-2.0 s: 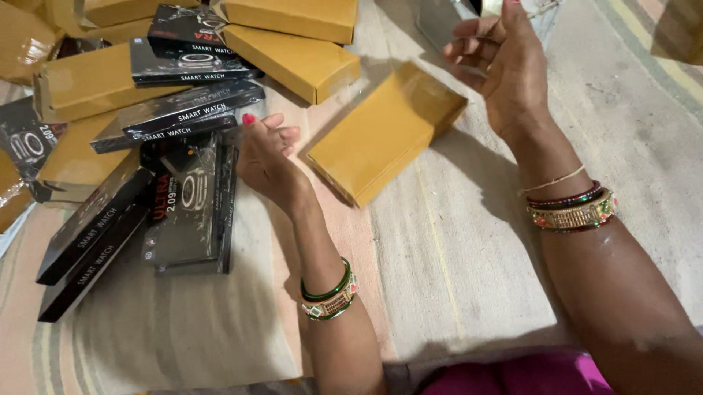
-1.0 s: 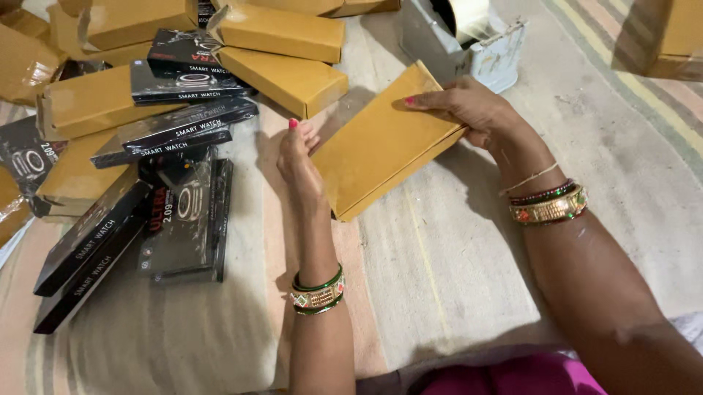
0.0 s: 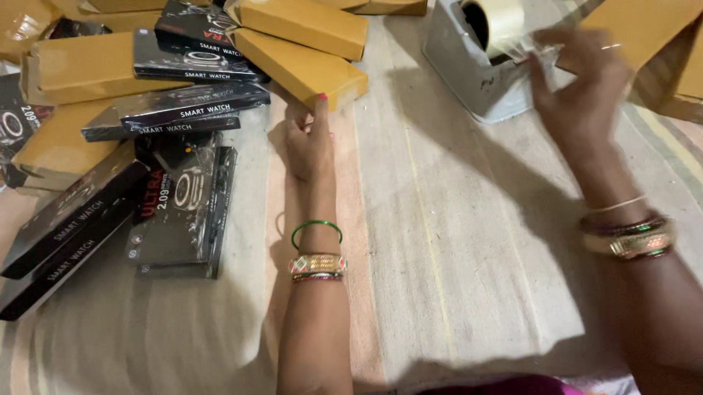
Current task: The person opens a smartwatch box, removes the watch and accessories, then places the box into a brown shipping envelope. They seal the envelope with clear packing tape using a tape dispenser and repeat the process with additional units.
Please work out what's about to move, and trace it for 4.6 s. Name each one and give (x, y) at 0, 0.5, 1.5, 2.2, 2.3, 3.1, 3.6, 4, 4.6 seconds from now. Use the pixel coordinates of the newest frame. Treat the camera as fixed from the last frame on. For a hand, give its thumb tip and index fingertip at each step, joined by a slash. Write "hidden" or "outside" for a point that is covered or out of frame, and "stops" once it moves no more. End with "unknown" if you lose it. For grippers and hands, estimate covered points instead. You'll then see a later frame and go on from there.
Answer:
black smartwatch box: (196, 103) (208, 110) (404, 85) (395, 91) (407, 73) (486, 42) (472, 65) (399, 93) (412, 92)
brown cardboard box with open flap: (301, 69) (301, 69) (301, 69) (306, 79) (312, 77) (340, 143) (345, 136) (326, 133) (342, 98)
left hand: (320, 99)/(306, 108) (261, 96)/(277, 109) (425, 143)/(412, 154) (333, 97)/(325, 104) (321, 100)/(312, 105) (361, 181)/(350, 112) (327, 183)/(296, 114) (316, 132)/(267, 108) (333, 137)/(285, 94)
right hand: (531, 70)/(539, 51) (348, 130)/(349, 116) (396, 97)/(413, 54) (376, 145)/(410, 68) (396, 111)/(421, 58) (486, 40)/(478, 38) (435, 65)/(429, 60) (376, 159)/(402, 83) (392, 140)/(403, 93)

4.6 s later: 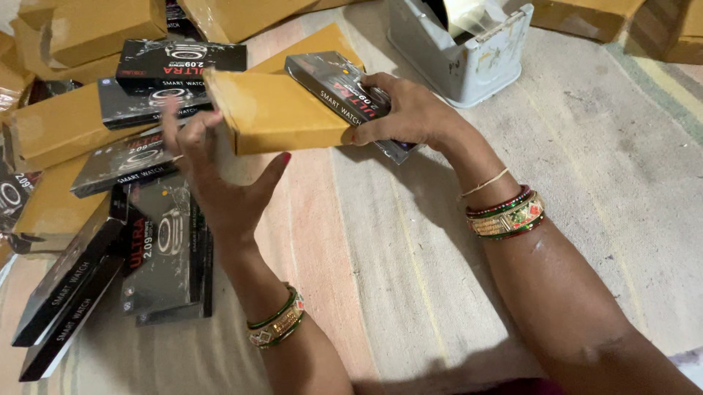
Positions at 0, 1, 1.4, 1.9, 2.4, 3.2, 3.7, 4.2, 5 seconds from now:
black smartwatch box: (349, 101) (422, 14) outside (272, 94) (262, 163) (379, 54) (413, 60) (420, 74) (434, 119)
brown cardboard box with open flap: (286, 112) (298, 112) (329, 164) (330, 169) (330, 169) (338, 165) (309, 188) (307, 194) (300, 193)
left hand: (289, 152)/(218, 122) (268, 156)/(235, 121) (251, 150)/(241, 144) (238, 137)/(264, 89) (206, 152)/(210, 129) (392, 205)/(345, 116) (370, 157)/(353, 137) (382, 157)/(349, 132) (383, 203)/(344, 118)
right hand: (357, 142)/(367, 82) outside outside (303, 123)/(305, 77) (284, 207)/(275, 113) (477, 13)/(478, 13) (478, 13)/outside (476, 13)/(494, 16) (462, 58)/(469, 40)

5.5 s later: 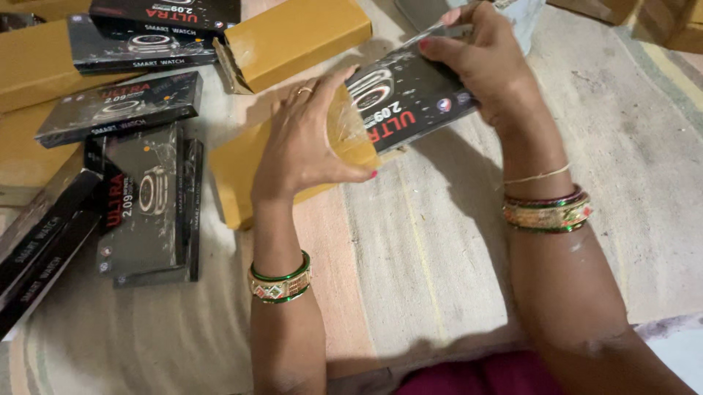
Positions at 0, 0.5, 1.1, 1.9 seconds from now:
black smartwatch box: (395, 101) (367, 99) (348, 99) (367, 96)
left hand: (369, 176)/(348, 67) (366, 164)/(338, 58) (364, 156)/(337, 59) (364, 153)/(336, 58)
right hand: (426, 42)/(444, 19) (369, 80)/(370, 67) (357, 101)/(366, 113) (379, 89)/(378, 90)

